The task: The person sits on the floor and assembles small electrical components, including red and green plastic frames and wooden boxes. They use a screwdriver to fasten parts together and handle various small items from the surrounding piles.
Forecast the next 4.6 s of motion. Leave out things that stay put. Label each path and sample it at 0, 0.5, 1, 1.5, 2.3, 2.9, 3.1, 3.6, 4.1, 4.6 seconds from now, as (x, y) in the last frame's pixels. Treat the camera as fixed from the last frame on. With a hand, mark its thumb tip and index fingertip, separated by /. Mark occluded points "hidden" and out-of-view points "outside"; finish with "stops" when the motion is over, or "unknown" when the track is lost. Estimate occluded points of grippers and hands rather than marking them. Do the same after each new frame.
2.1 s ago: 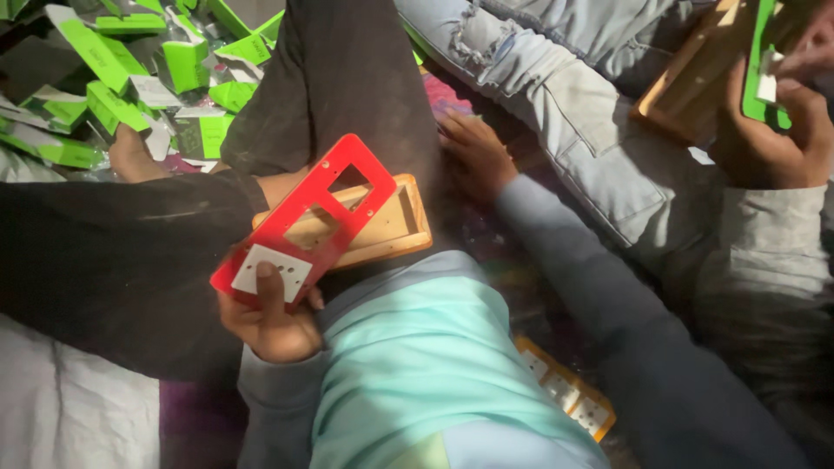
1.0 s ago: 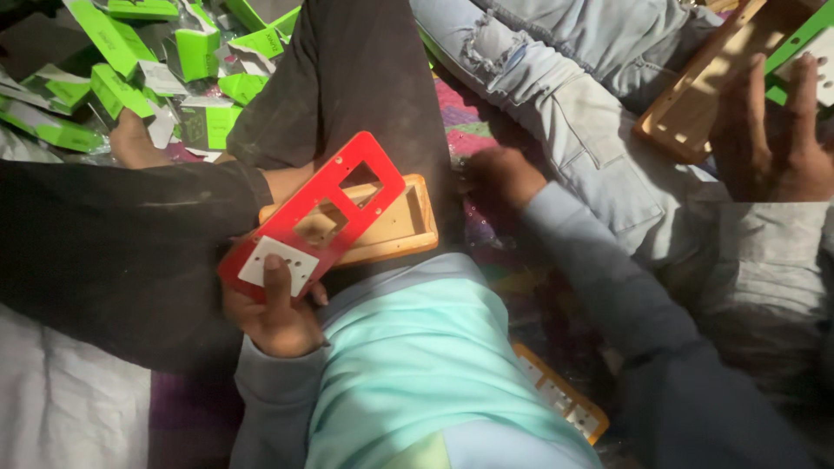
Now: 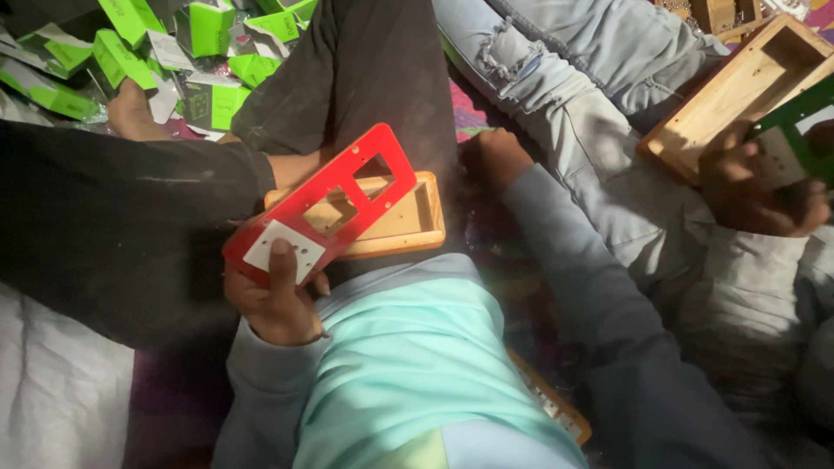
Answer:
red faceplate with white socket: (319, 210) (322, 208) (323, 206) (329, 203) (332, 201) (337, 196) (339, 193) (333, 197) stops
left hand: (279, 239)/(273, 213) (285, 240)/(276, 213) (283, 236)/(277, 211) (291, 235)/(284, 211) (295, 230)/(289, 203) (303, 222)/(302, 203) (304, 222)/(305, 201) (295, 225)/(298, 207) (291, 224)/(299, 206) (289, 228)/(287, 207)
right hand: (463, 176)/(470, 163) (486, 195)/(481, 176) (484, 196)/(491, 164) (494, 193)/(487, 182) (488, 218)/(488, 195) (491, 204)/(491, 185) (494, 183)/(496, 170) (465, 145)/(486, 114) (482, 203)/(487, 185) (474, 165)/(492, 127)

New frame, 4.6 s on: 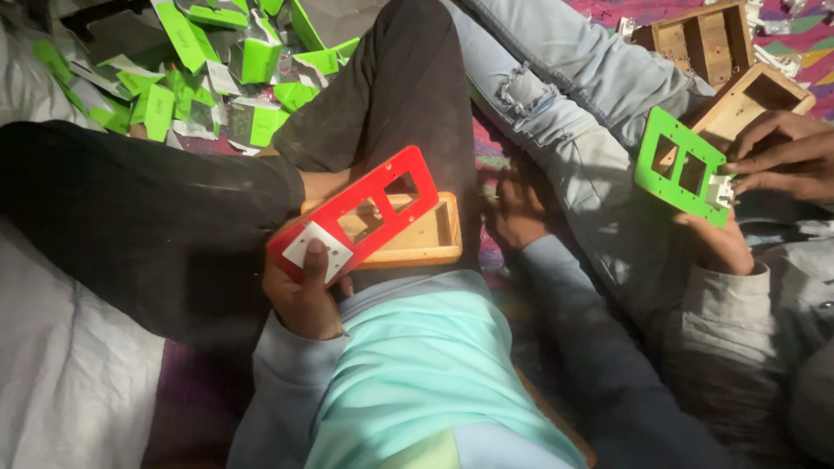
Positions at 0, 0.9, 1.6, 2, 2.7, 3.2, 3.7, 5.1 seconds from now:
right hand: (488, 196)/(507, 161) (490, 207)/(489, 198) (487, 169)/(491, 171) (482, 173)/(481, 164) (493, 177)/(494, 172) (527, 231)/(522, 210) (483, 228)/(473, 209) (502, 217)/(502, 207)

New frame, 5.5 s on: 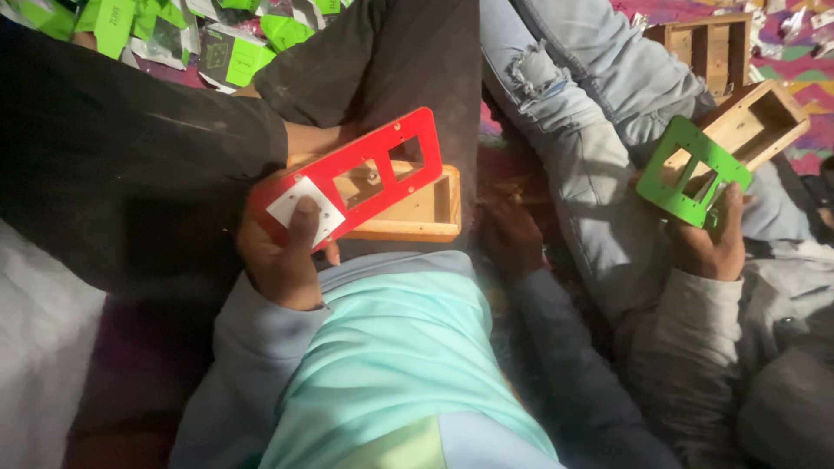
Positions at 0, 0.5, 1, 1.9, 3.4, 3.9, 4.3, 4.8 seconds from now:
red faceplate with white socket: (348, 180) (351, 179) (350, 181) (351, 180) (371, 174) (370, 175) (369, 178) (352, 199)
left hand: (307, 200)/(303, 177) (309, 199)/(307, 177) (312, 197)/(310, 174) (311, 197)/(309, 174) (328, 196)/(337, 174) (318, 197)/(338, 174) (317, 198)/(335, 174) (339, 212)/(322, 184)
right hand: (485, 213)/(484, 201) (479, 201)/(477, 171) (489, 210)/(486, 201) (505, 197)/(503, 184) (377, 203)/(371, 199) (346, 198)/(340, 182) (337, 207)/(332, 180) (352, 204)/(353, 184)

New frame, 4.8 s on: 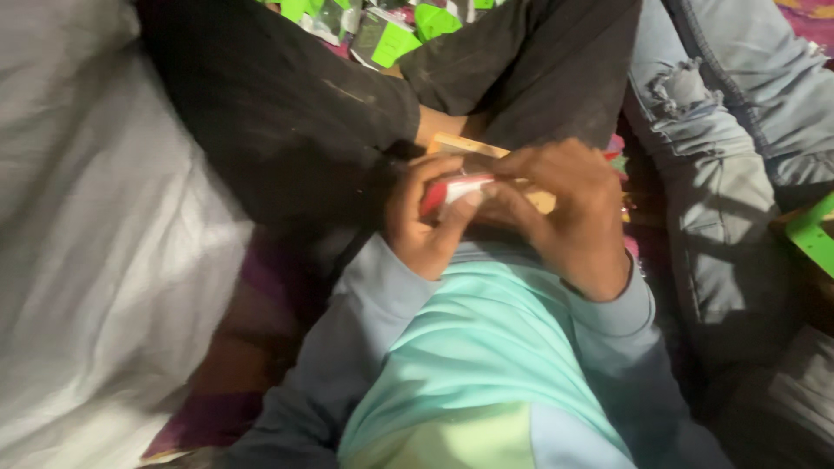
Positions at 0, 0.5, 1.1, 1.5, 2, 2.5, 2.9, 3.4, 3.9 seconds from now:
red faceplate with white socket: (489, 189) (448, 274) (458, 349) (466, 343) stops
left hand: (473, 199)/(459, 169) (393, 210)/(410, 189) (445, 281)/(459, 251) (452, 272)/(470, 239) (457, 270)/(483, 242) stops
right hand: (489, 194)/(496, 175) (674, 235)/(681, 225) (601, 219)/(607, 218) (615, 226)/(616, 222) (493, 270)/(491, 258) (487, 271)/(485, 262) stops

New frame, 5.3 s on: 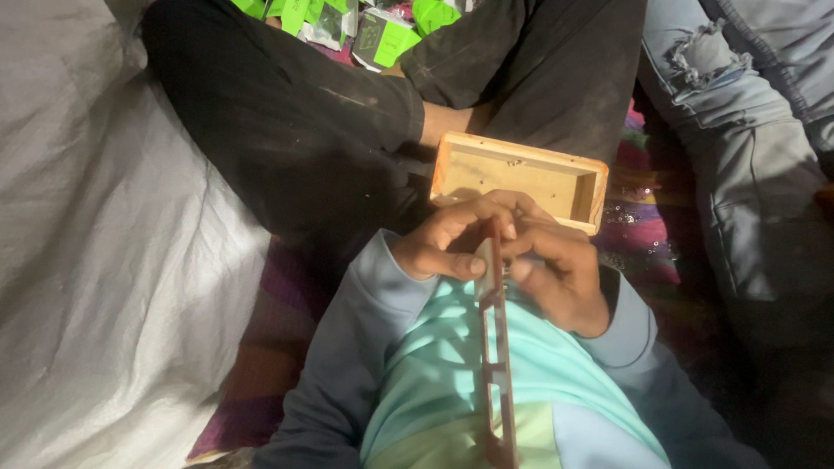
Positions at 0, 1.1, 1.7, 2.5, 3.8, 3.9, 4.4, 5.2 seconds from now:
red faceplate with white socket: (495, 341) (480, 352) (464, 359) (462, 326) (516, 162) (520, 162) (530, 161) (468, 148)
left hand: (479, 273)/(505, 247) (474, 278)/(495, 238) (449, 320)/(473, 266) (444, 289)/(463, 247) (531, 222)/(544, 211) (531, 223)/(543, 211) (543, 262)/(516, 188) (459, 241)/(494, 166)
right hand: (513, 260)/(500, 256) (492, 274)/(489, 264) (481, 279)/(482, 271) (611, 229)/(621, 232) (556, 246)/(562, 236) (549, 246)/(562, 234) (546, 265)/(554, 242) (639, 227)/(641, 220)

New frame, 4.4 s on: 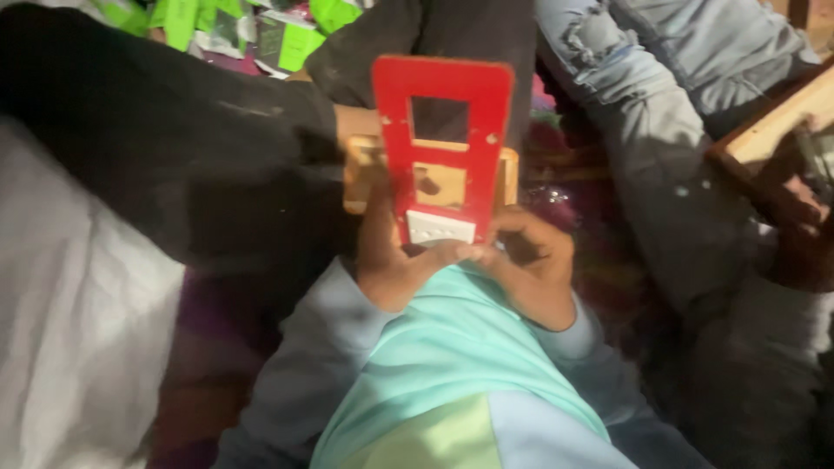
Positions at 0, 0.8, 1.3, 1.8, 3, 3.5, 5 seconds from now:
red faceplate with white socket: (440, 154) (375, 148) (398, 143) (412, 150) (414, 146) (411, 145) (405, 146)
left hand: (467, 253)/(432, 182) (381, 244)/(407, 162) (379, 232)/(417, 158) (387, 242)/(418, 181) (387, 237)/(422, 185) (396, 234)/(417, 179) (413, 233)/(411, 184)
right hand: (472, 254)/(477, 230) (567, 202)/(568, 194) (561, 193)/(569, 192) (444, 248)/(442, 236) (418, 239)/(418, 224) (424, 226)/(418, 206) (433, 205)/(431, 219)

